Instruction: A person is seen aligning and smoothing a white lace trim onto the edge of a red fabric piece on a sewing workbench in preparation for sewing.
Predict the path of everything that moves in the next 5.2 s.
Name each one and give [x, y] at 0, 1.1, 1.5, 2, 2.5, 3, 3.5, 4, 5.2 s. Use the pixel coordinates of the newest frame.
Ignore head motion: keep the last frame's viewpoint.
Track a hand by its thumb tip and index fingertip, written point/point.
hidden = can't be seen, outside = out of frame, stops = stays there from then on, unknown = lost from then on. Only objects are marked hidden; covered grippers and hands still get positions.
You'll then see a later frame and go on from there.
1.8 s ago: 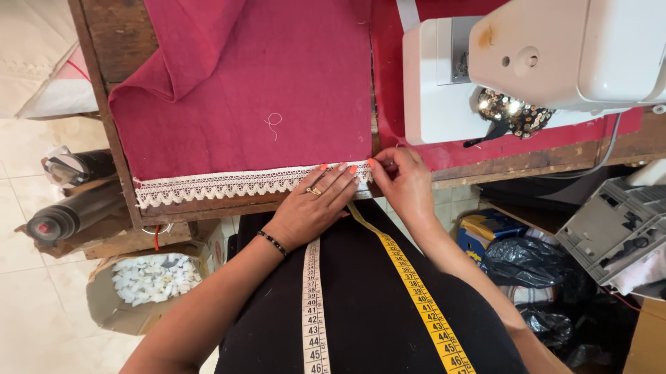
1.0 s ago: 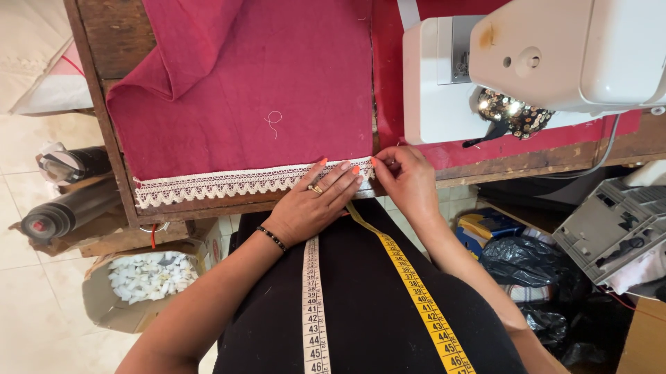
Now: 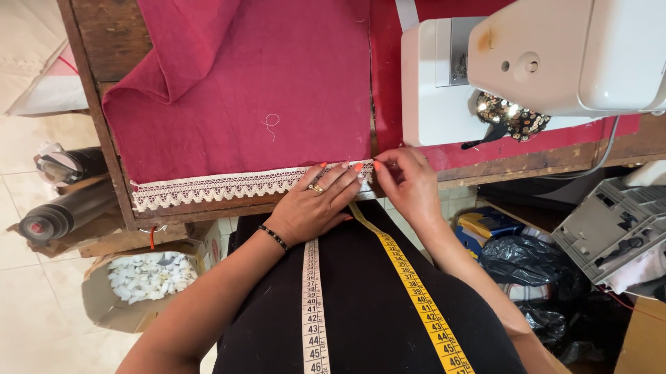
left hand: [350, 213]/[363, 179] [352, 211]/[363, 180] [353, 210]/[362, 179] [352, 208]/[363, 178] [349, 210]/[363, 177] [346, 211]/[363, 178] [346, 211]/[363, 178] [348, 207]/[360, 179] [339, 202]/[351, 180]
right hand: [375, 163]/[378, 157] [377, 169]/[376, 162] [381, 166]/[375, 156] [386, 162]/[381, 157] [382, 163]/[377, 158] [379, 163]/[374, 160] [368, 162]/[365, 160] [369, 163]/[369, 158] [352, 160]/[355, 154]

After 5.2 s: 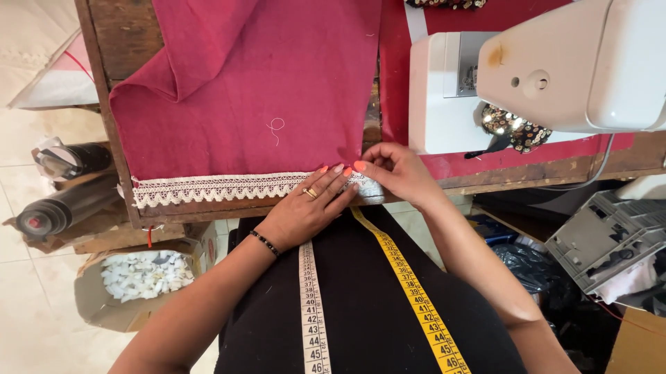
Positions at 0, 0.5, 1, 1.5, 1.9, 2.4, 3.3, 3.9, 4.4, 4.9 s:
red fabric piece: [258, 84] [258, 86] [259, 85] [259, 85] [257, 82] [253, 71] stops
left hand: [345, 207]/[358, 186] [346, 207]/[358, 186] [346, 207]/[358, 185] [346, 206]/[358, 184] [328, 213]/[334, 188] [282, 219]/[285, 187] [243, 207]/[248, 197] [177, 203]/[175, 188] [171, 184]/[150, 181] [158, 183]/[141, 181]
right hand: [359, 167]/[362, 160] [367, 167]/[372, 142] [369, 166]/[370, 162] [363, 172]/[375, 160] [364, 178]/[364, 169] [315, 213]/[310, 172] [286, 221]/[277, 178] [282, 221]/[273, 179] [241, 225]/[219, 179] [241, 227]/[220, 182]

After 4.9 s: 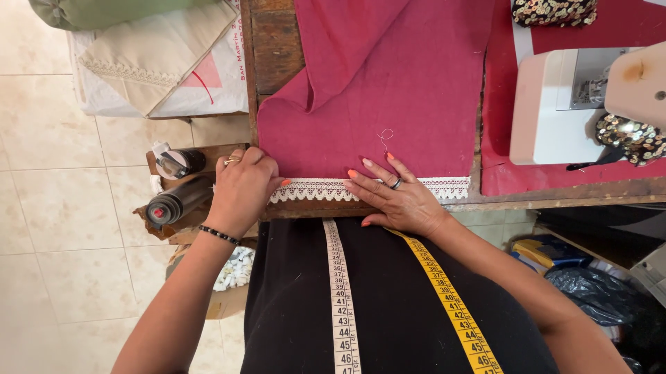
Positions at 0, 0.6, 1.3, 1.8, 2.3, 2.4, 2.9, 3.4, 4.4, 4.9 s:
left hand: [283, 183]/[269, 180] [269, 185]/[258, 182] [345, 220]/[352, 183] [340, 216]/[358, 188] [326, 212]/[348, 187] [326, 213]/[348, 188] [326, 219]/[347, 189] [323, 204]/[343, 182] [325, 226]/[350, 197] [367, 221]/[370, 196]
right hand: [356, 226]/[344, 184] [355, 226]/[344, 182] [399, 223]/[404, 180] [391, 227]/[395, 186] [411, 224]/[422, 179] [413, 223]/[424, 179] [495, 104]/[507, 69] outside [516, 199]/[528, 198] [388, 193]/[383, 187]

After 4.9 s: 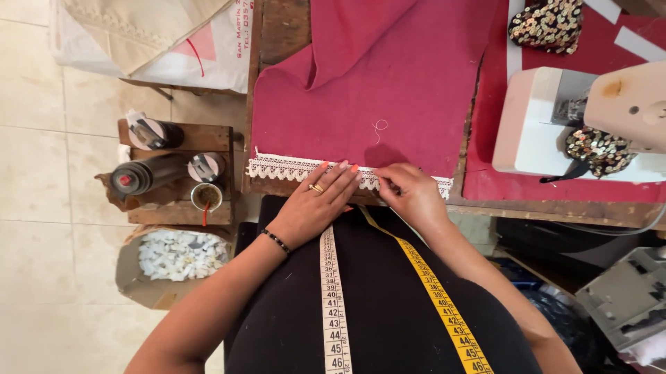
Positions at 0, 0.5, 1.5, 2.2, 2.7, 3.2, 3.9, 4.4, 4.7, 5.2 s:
red fabric piece: [377, 81] [376, 83] [378, 85] [376, 83] [377, 82] [387, 69] stops
left hand: [356, 204]/[362, 177] [355, 205]/[360, 178] [352, 208]/[361, 179] [354, 207]/[359, 180] [345, 207]/[351, 179] [303, 203]/[296, 159] [271, 157]/[262, 151] [266, 157]/[254, 150] [265, 159]/[245, 150] [257, 156]/[250, 152]
right hand: [379, 178]/[375, 172] [375, 173]/[374, 170] [373, 172]/[371, 166] [366, 171]/[366, 167] [374, 180]/[381, 161] [381, 179]/[387, 160] [381, 177]/[385, 159] [382, 175]/[385, 158] [378, 171]/[380, 156] [265, 157]/[265, 148]

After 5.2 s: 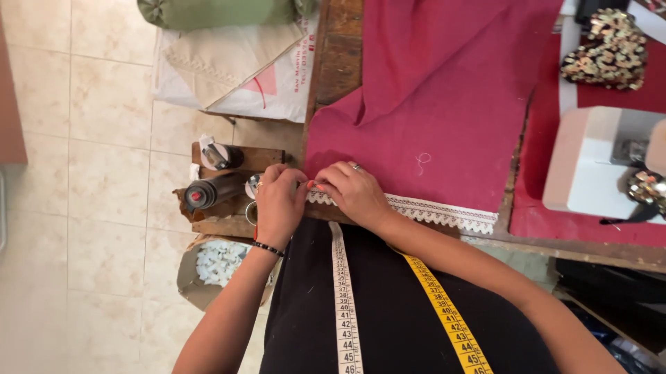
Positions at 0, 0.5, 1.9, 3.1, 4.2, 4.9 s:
white lace trim: [401, 207] [399, 205] [403, 204] [394, 207] [381, 201] [390, 203]
red fabric piece: [434, 106] [429, 107] [433, 111] [444, 81] [460, 81] [447, 102]
right hand: [317, 186]/[317, 178] [318, 187]/[319, 184] [320, 187]/[321, 180] [650, 236]/[654, 233] outside outside

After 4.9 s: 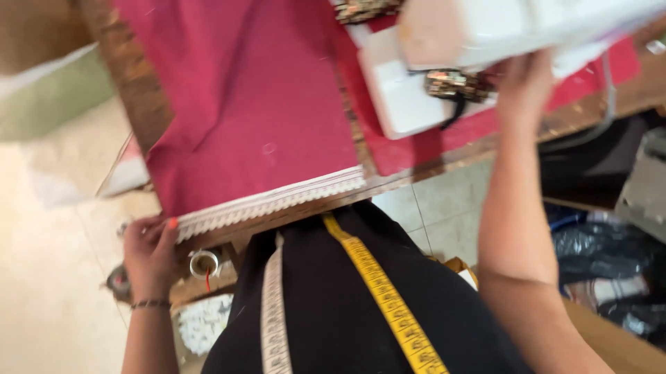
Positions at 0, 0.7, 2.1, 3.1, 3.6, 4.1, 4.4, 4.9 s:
white lace trim: [270, 202] [239, 210] [233, 206] [246, 207] [238, 206] [250, 207] stops
red fabric piece: [241, 93] [251, 113] [242, 117] stops
left hand: [173, 224]/[160, 223] [170, 227]/[158, 223] [164, 226]/[153, 226] [178, 226]/[164, 229] [184, 239]/[174, 225] [215, 251]/[181, 215] [222, 258]/[193, 221] [222, 255]/[188, 221]
right hand: [522, 50]/[525, 36] [214, 217]/[204, 206] [179, 219]/[173, 217] [184, 221]/[183, 213] [197, 223]/[189, 211] [224, 244]/[205, 208] [209, 216]/[210, 206] [208, 212]/[211, 207]

